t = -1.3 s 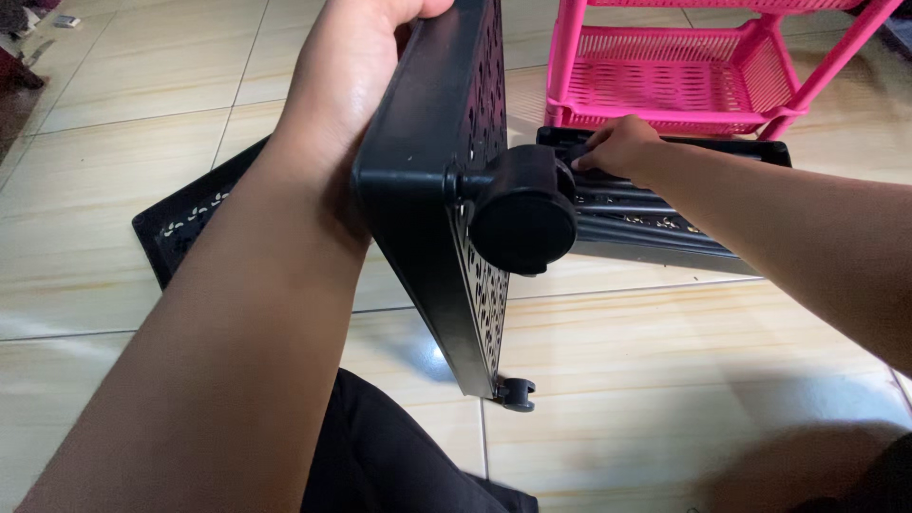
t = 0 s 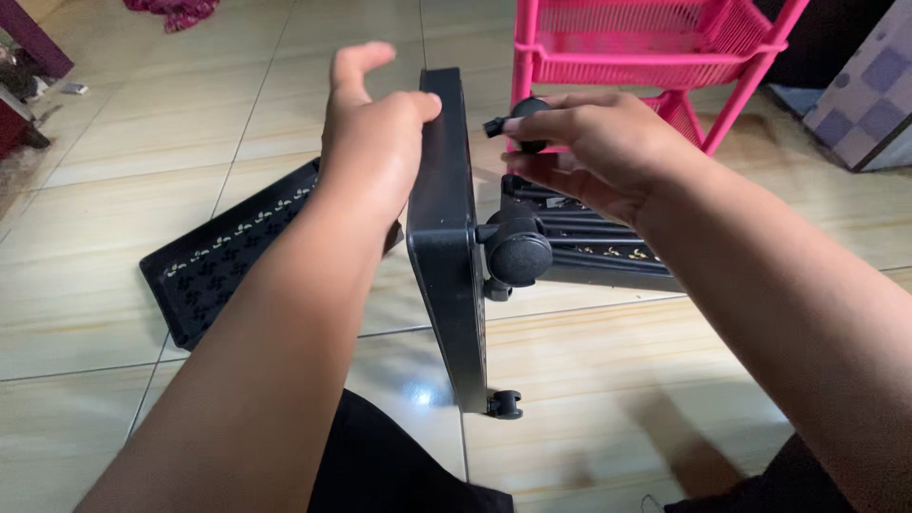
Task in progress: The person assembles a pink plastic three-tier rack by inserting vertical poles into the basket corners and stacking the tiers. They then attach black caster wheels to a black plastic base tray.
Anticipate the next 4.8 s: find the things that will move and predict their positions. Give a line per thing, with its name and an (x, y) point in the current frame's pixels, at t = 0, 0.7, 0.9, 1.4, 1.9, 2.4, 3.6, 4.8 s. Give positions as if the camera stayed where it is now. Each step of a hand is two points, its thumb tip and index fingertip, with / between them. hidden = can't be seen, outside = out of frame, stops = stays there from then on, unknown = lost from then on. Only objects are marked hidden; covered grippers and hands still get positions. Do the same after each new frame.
black plastic base tray with casters: (447, 242) (496, 328) (487, 348) (517, 337) (507, 286) (458, 260) (475, 249) (488, 261)
black caster wheel: (527, 124) (519, 131) (526, 149) (574, 128) (571, 149) (540, 140) (512, 178) (526, 173)
left hand: (424, 111)/(400, 68) (477, 170)/(471, 159) (490, 197)/(489, 179) (542, 195)/(523, 154) (540, 195)/(518, 122) (502, 193)/(475, 124) (469, 176)/(459, 182) (497, 185)/(448, 169)
right hand: (520, 122)/(516, 130) (504, 134)/(493, 122) (514, 148)/(499, 139) (595, 109)/(562, 114) (584, 150)/(564, 126) (548, 149)/(526, 120) (522, 205)/(504, 147) (528, 188)/(522, 163)

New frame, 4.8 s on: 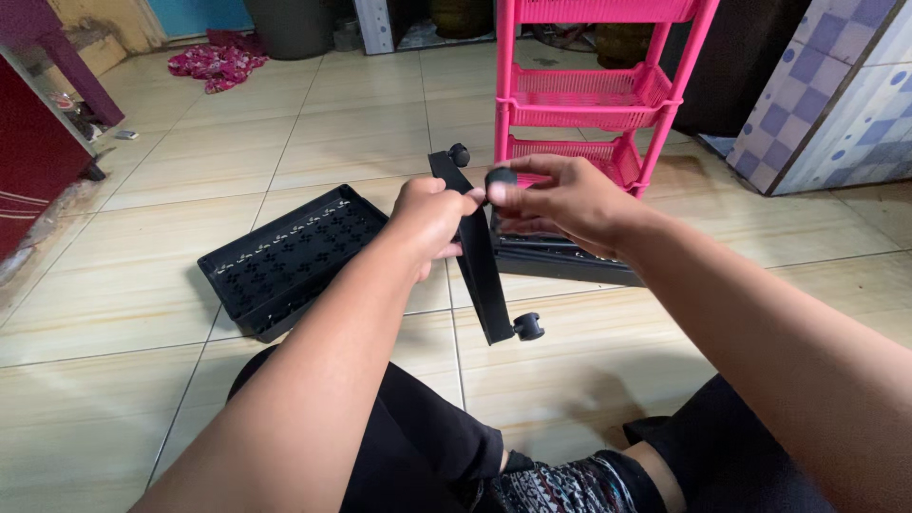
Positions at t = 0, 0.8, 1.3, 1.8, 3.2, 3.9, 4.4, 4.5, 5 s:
black caster wheel: (500, 184) (499, 193) (499, 179) (516, 200) (508, 172) (511, 173) (511, 186) (514, 190) (516, 196)
left hand: (480, 193)/(444, 186) (470, 184)/(467, 198) (469, 181)/(467, 193) (490, 196)/(478, 199) stops
right hand: (501, 192)/(499, 179) (518, 181)/(507, 169) (521, 172)/(507, 173) (516, 165)/(519, 189) (541, 177)/(531, 149) (528, 188)/(512, 155) (512, 205)/(504, 167) (512, 202)/(504, 172) (520, 196)/(507, 177)

